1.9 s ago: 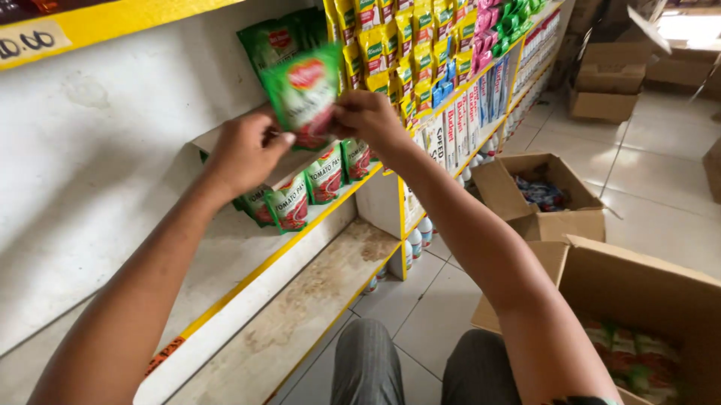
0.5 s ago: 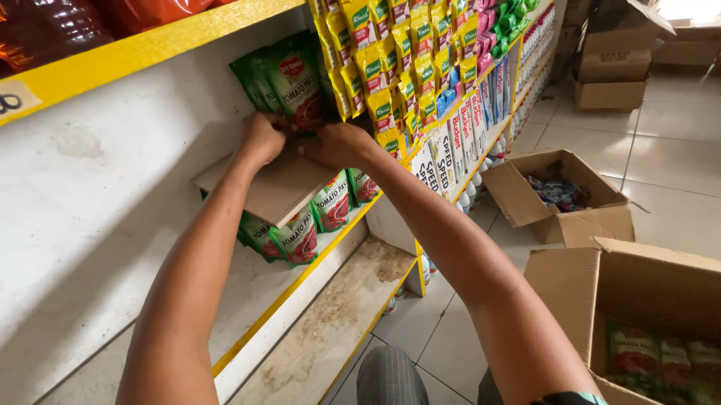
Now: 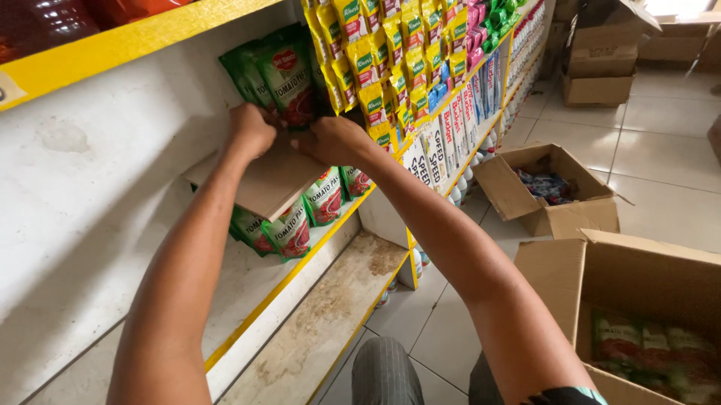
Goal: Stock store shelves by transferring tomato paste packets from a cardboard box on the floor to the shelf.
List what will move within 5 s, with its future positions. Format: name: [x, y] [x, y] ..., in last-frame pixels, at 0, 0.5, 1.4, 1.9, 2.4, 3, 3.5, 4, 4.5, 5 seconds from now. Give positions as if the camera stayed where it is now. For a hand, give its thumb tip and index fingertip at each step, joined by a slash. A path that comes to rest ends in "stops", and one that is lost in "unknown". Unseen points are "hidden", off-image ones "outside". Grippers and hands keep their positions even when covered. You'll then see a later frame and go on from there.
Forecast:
green tomato paste pouch: [288, 82] [314, 72] stops
green tomato paste pouch: hidden hidden [626, 365] [631, 370] [692, 280] [685, 295] outside [719, 276] [718, 292] outside
left hand: [269, 125]/[271, 121] [423, 189]/[412, 186] [611, 322]/[607, 320] [604, 321]/[603, 322] [684, 307]/[679, 298] [663, 265]/[660, 279] [678, 294]/[680, 294] [675, 296]/[675, 285] [670, 288]/[663, 289] [656, 292]/[665, 293]
right hand: [293, 146]/[320, 147] [452, 164]/[472, 182] [646, 351]/[641, 340] [651, 345]/[636, 339] outside [702, 323]/[702, 323] outside outside outside outside

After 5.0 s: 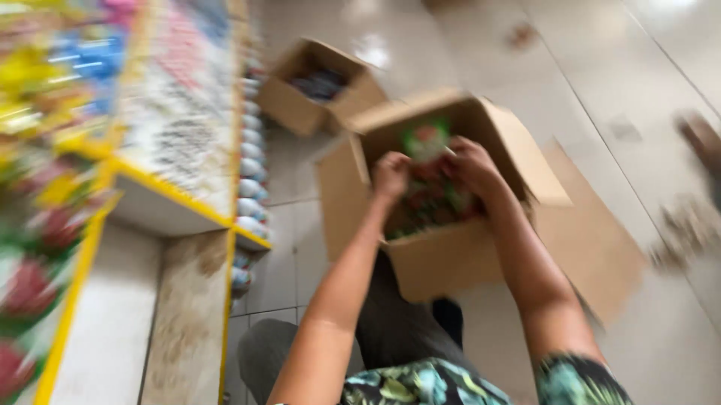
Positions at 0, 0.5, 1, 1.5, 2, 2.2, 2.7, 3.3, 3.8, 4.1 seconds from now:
green tomato paste pouch: [427, 144] [236, 113] outside outside outside outside outside outside stops
left hand: [403, 162]/[408, 160] [193, 155]/[184, 145] outside outside outside outside outside outside [394, 151]/[393, 155] [414, 179]/[413, 177]
right hand: [443, 150]/[441, 152] [249, 104]/[252, 84] outside outside outside outside outside [103, 194]/[112, 187] [419, 161]/[413, 161] [440, 176]/[436, 173]

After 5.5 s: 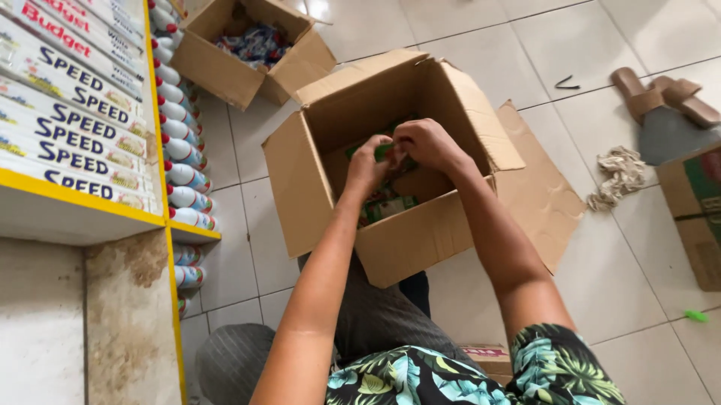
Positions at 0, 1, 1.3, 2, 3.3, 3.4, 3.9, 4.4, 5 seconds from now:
green tomato paste pouch: [386, 153] [389, 140] [403, 132] [223, 154] outside outside outside outside hidden
left hand: [399, 153]/[387, 138] [356, 123]/[374, 119] [379, 133]/[386, 136] [197, 186]/[182, 182] outside outside outside outside [320, 194]/[328, 187]
right hand: [400, 153]/[398, 147] [407, 146]/[413, 146] [422, 136]/[428, 134] [255, 120]/[249, 107] outside outside outside outside [353, 151]/[348, 154]

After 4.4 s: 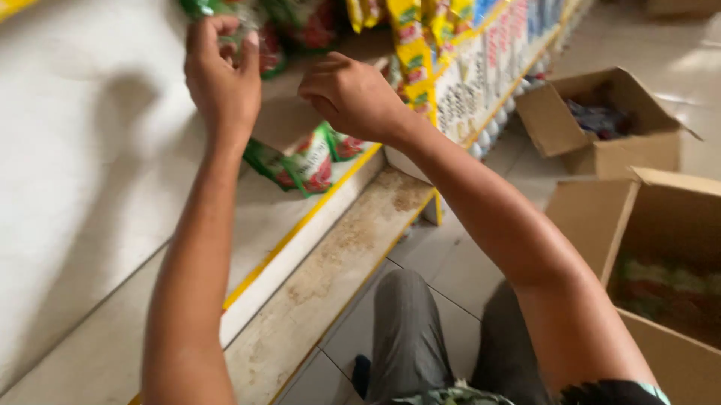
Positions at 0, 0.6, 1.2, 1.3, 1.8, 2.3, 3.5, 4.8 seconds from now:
green tomato paste pouch: hidden [614, 293] [614, 293] [626, 298] outside outside outside outside
left hand: [251, 37]/[235, 28] [607, 226]/[616, 227] [605, 273]/[609, 271] [611, 268]/[618, 266] [659, 216]/[640, 199] [682, 235]/[676, 241] [683, 233]/[679, 235] [660, 240]/[664, 232]
right hand: [308, 101]/[307, 97] [633, 227]/[624, 225] [636, 302]/[635, 301] [631, 303]/[631, 302] outside outside [719, 259]/outside outside

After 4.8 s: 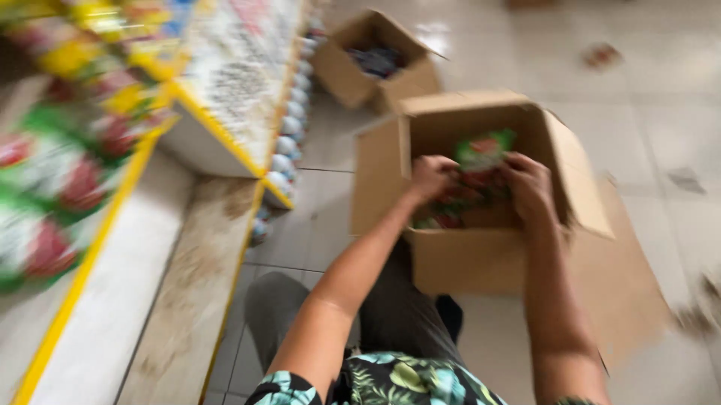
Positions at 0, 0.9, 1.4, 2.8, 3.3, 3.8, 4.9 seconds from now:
green tomato paste pouch: [482, 161] outside outside outside stops
green tomato paste pouch: [437, 180] [437, 180] [437, 180] [437, 180] [437, 180] [453, 181] [479, 147]
left hand: [456, 173]/[457, 165] outside outside outside [415, 159]/[420, 158] [444, 181]/[444, 181] [455, 146]/[457, 147]
right hand: [499, 164]/[495, 158] outside outside [6, 189]/[14, 175] [434, 154]/[426, 153] [460, 187]/[464, 180] [491, 164]/[493, 165]

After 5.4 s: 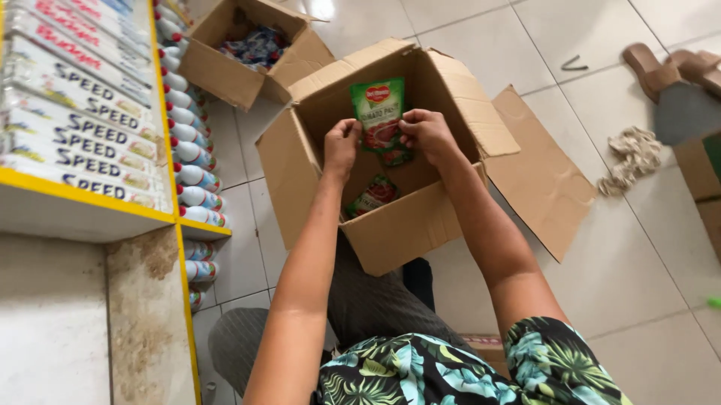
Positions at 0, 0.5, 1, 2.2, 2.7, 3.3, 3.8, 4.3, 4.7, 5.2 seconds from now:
green tomato paste pouch: [379, 114] [185, 158] outside outside outside hidden hidden hidden hidden hidden
green tomato paste pouch: [401, 136] [401, 136] [401, 136] [401, 136] [401, 136] [401, 136] [401, 136] [401, 136] [402, 130] [364, 122]
left hand: [360, 122]/[362, 123] [182, 169]/[175, 159] outside outside outside outside [257, 182]/[246, 191] [376, 154]/[372, 159] [373, 172]/[374, 169] [371, 138]/[376, 127]
right hand: [400, 122]/[400, 121] [261, 102]/[254, 89] outside outside outside outside [309, 150]/[309, 150] [396, 130]/[393, 130] [398, 138]/[401, 137] [392, 132]/[391, 126]

